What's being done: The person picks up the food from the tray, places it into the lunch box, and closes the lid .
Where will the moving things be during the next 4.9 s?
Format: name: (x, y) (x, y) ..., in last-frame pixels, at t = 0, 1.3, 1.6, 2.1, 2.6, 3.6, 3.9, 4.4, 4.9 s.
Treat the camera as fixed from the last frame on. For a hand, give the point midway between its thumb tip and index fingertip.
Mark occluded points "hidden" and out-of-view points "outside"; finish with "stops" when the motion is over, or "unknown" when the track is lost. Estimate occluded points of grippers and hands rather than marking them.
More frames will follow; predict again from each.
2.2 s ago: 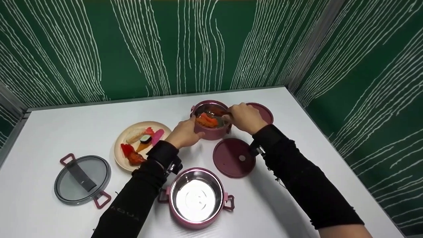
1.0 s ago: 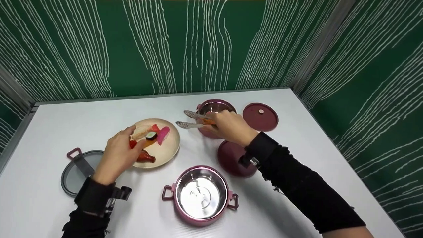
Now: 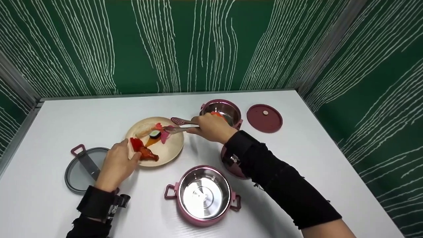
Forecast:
metal tongs: (184, 126) (187, 135) (184, 134) (172, 140) (166, 148) (162, 152) (164, 147) (179, 133) (197, 124)
brown toy chicken drumstick: (148, 155) (148, 155) (148, 155) (148, 155) (148, 155) (146, 152) (147, 147) (160, 131) (179, 121)
left hand: (141, 145) (141, 145) (141, 145) (141, 145) (138, 147) (137, 148) (139, 146) (160, 134) (180, 126)
right hand: (200, 130) (202, 137) (196, 135) (185, 141) (180, 149) (176, 152) (178, 148) (193, 135) (211, 127)

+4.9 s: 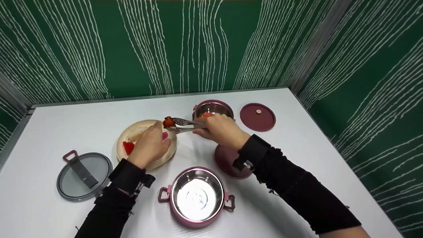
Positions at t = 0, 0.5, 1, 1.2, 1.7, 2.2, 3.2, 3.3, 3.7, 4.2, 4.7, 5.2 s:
metal tongs: (188, 126) (211, 114) (225, 111) (227, 112) (229, 115) (229, 115) (227, 116) (227, 117) (226, 110) (210, 112) (186, 119) (164, 134)
brown toy chicken drumstick: (170, 123) (192, 109) (211, 104) (215, 106) (219, 111) (219, 113) stops
left hand: (172, 128) (195, 122) (207, 116) (209, 114) (212, 114) unknown
right hand: (203, 128) (223, 117) (240, 114) (243, 116) (244, 118) (243, 117) (243, 118) (243, 119) (242, 115) (226, 117) (202, 124) (182, 136)

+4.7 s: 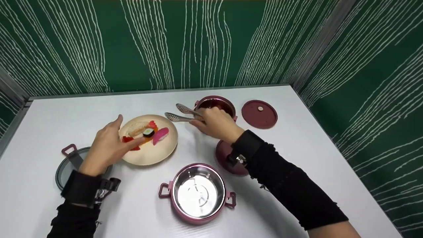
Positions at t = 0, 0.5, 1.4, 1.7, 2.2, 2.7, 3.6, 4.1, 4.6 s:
metal tongs: (187, 115) (165, 129) (160, 131) (162, 129) (176, 119) (193, 114) (229, 113) (231, 117) (230, 117)
cucumber sushi roll: (149, 133) (149, 133) (148, 131) (150, 130) (162, 121) (177, 114) (215, 111) (219, 118) (219, 119)
left hand: (142, 126) (137, 144) (139, 148) (140, 148) (140, 148) (145, 142) (203, 113) (210, 112) (209, 113)
right hand: (203, 120) (182, 132) (176, 134) (179, 132) (191, 123) (208, 117) (244, 119) (246, 122) (244, 122)

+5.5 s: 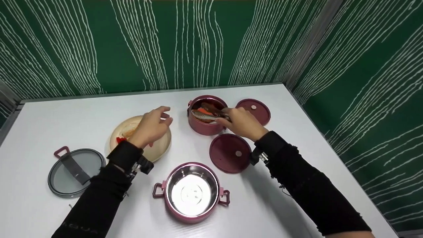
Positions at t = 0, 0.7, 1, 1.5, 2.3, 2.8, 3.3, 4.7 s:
metal tongs: (211, 114) (184, 119) (176, 126) (165, 130) (167, 129) (168, 132) (165, 135) (208, 138)
pink sushi piece: (154, 135) (154, 135) (154, 135) (154, 135) (153, 133) (153, 134) (153, 135) (186, 135)
left hand: (180, 113) (151, 139) (152, 149) (153, 155) (146, 154) (149, 155) (129, 150) (174, 179)
right hand: (228, 119) (200, 122) (189, 126) (180, 129) (181, 129) (182, 132) (180, 135) (223, 141)

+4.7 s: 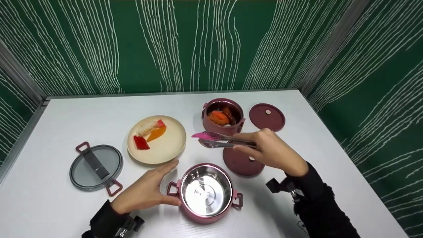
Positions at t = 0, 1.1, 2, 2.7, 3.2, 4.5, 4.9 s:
metal tongs: (225, 141) (221, 183) (220, 183) (217, 169) (218, 167) (154, 136) (149, 140)
pink sushi piece: (203, 137) (203, 183) (203, 189) (203, 180) stops
pink steel-lined lunch box with two handles: (206, 192) (206, 192) (206, 192) (208, 185) (207, 180) (204, 183) (204, 183)
left hand: (189, 179) (196, 186) (198, 186) (198, 180) (198, 176) (136, 142) (141, 144)
right hand: (240, 144) (240, 184) (240, 186) (234, 169) (235, 167) (172, 141) (168, 145)

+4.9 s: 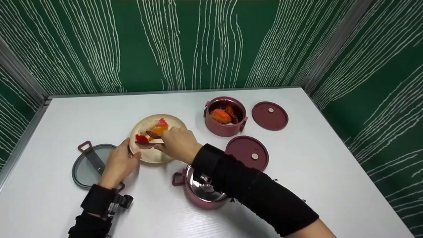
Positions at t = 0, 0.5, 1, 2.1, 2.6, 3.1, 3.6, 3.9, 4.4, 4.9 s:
metal tongs: (151, 139) (149, 142) (154, 143) (156, 140) (158, 139) (160, 138) (167, 132) (177, 130) (198, 129) (218, 149)
red sushi piece: (141, 139) (141, 139) (143, 141) (145, 139) (148, 139) (150, 137) (155, 132) (162, 128) (179, 127) (197, 147)
left hand: (143, 143) (144, 144) (144, 144) (144, 144) (144, 144) (144, 144) (143, 143) (146, 142) (165, 144) (183, 151)
right hand: (170, 144) (168, 147) (176, 146) (174, 144) (176, 142) (179, 140) (187, 136) (194, 133) (217, 134) (236, 152)

